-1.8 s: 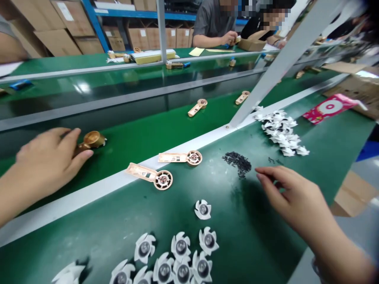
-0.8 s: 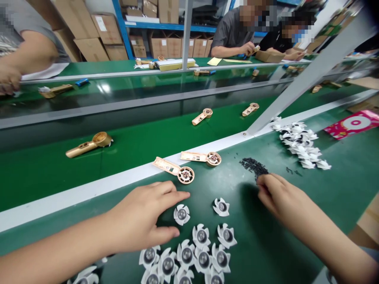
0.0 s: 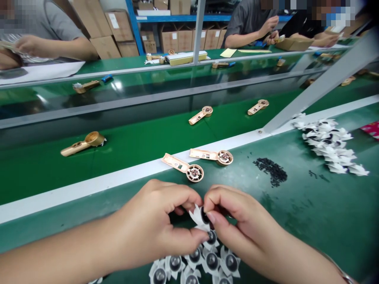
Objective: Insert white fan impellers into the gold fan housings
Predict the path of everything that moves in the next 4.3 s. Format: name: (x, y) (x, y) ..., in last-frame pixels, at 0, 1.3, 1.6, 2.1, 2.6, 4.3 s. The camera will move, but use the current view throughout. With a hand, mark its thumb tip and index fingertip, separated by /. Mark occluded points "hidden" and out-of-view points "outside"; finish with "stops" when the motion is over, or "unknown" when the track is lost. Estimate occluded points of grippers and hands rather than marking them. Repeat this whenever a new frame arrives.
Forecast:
gold fan housing: (201, 115) (203, 131) (220, 162) (233, 169) (230, 176) (62, 134)
white fan impeller: (201, 219) (245, 170) (242, 177) (240, 183) (233, 190) (72, 140)
left hand: (197, 230)/(197, 218) (198, 148)/(188, 141) (203, 178)/(200, 158) (205, 185)/(209, 171) (192, 190)/(204, 173) (153, 213)/(162, 210)
right hand: (214, 215)/(215, 224) (235, 183)/(240, 165) (230, 191)/(244, 177) (227, 195)/(245, 188) (228, 200)/(240, 185) (264, 179)/(268, 184)

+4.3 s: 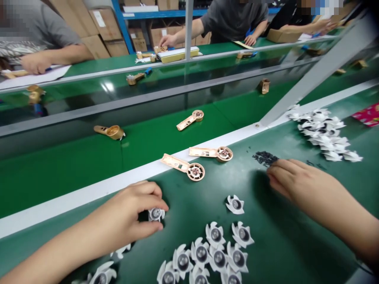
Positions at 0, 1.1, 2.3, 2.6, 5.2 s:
gold fan housing: (191, 121) (191, 121) (156, 137) (187, 169) outside
white fan impeller: (156, 213) (164, 216) (197, 176) (198, 187) (9, 169)
left hand: (155, 217)/(164, 213) (179, 245)/(173, 213) (159, 149)/(151, 143) (177, 186)/(180, 169) unknown
right hand: (265, 173)/(269, 178) (181, 211)/(177, 221) (192, 189)/(187, 168) (188, 211)/(205, 181) (258, 196)/(258, 166)

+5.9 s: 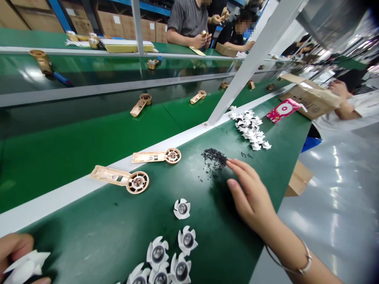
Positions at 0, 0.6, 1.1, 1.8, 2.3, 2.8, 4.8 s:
gold fan housing: (141, 105) (141, 105) (141, 105) (141, 105) (141, 105) (75, 130) outside
right hand: (228, 182)/(224, 165) (220, 185)/(216, 186) (152, 224)/(145, 244) outside (128, 217)/(110, 193) (126, 202)/(132, 177) unknown

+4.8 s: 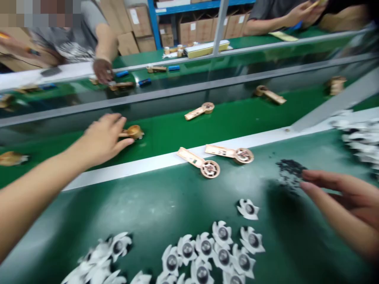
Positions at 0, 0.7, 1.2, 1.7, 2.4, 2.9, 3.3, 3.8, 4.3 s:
gold fan housing: (131, 133) (37, 148) stops
gold fan housing: (200, 110) (200, 110) (200, 110) (200, 110) (200, 110) (152, 119) (160, 128) (201, 177) (204, 182)
white fan impeller: (141, 136) (51, 152) stops
white fan impeller: (120, 245) (150, 196) (169, 216) (175, 223) (175, 207) (207, 186) (213, 186) (215, 193) (216, 199)
left hand: (131, 138)/(125, 122) (142, 199)/(152, 192) (158, 238)/(172, 205) (162, 249)/(171, 215) (174, 226)/(168, 202) (152, 119)/(147, 110) (156, 133)/(154, 135) (173, 184)/(182, 188) (171, 191)/(186, 186)

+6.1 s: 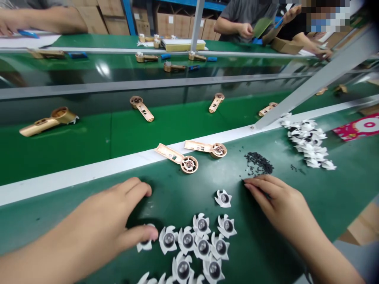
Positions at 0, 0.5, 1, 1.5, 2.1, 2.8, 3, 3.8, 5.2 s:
gold fan housing: (142, 108) (142, 108) (142, 108) (142, 108) (90, 114) (160, 192) (163, 192) (167, 196) (165, 208)
white fan impeller: (146, 237) (137, 210) (145, 229) (146, 212) (186, 179) (174, 205) (177, 208) (180, 208) (179, 223)
left hand: (151, 224)/(148, 198) (135, 214)/(147, 200) (157, 262)/(155, 232) (160, 267)/(162, 199) (99, 112)/(88, 120) (152, 209)/(152, 209) (155, 210)/(154, 210) (153, 211)/(155, 211) (143, 227)/(152, 217)
right hand: (251, 186)/(245, 185) (243, 182)/(243, 185) (165, 223)/(156, 237) (162, 222)/(161, 183) (190, 176)/(188, 167) (175, 218)/(182, 204) (177, 218)/(185, 205) (182, 210)/(190, 201) (185, 234)/(188, 226)

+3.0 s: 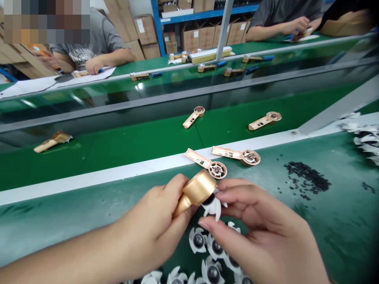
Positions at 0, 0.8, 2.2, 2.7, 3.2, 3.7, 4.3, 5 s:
gold fan housing: (197, 190) (199, 195) (196, 203) (188, 202) (94, 130) outside stops
white fan impeller: (213, 204) (214, 206) (212, 221) (202, 215) (99, 130) (90, 141) stops
white fan impeller: (198, 240) (198, 240) (198, 240) (198, 240) (198, 240) (198, 240) (187, 205) (183, 241)
left hand: (188, 207)/(187, 207) (186, 208)/(187, 208) (178, 219)/(185, 213) (177, 221)/(180, 215) (105, 144)/(100, 152) unknown
right hand: (210, 216)/(219, 203) (214, 210)/(222, 202) (217, 232)/(222, 223) (202, 222)/(213, 218) unknown

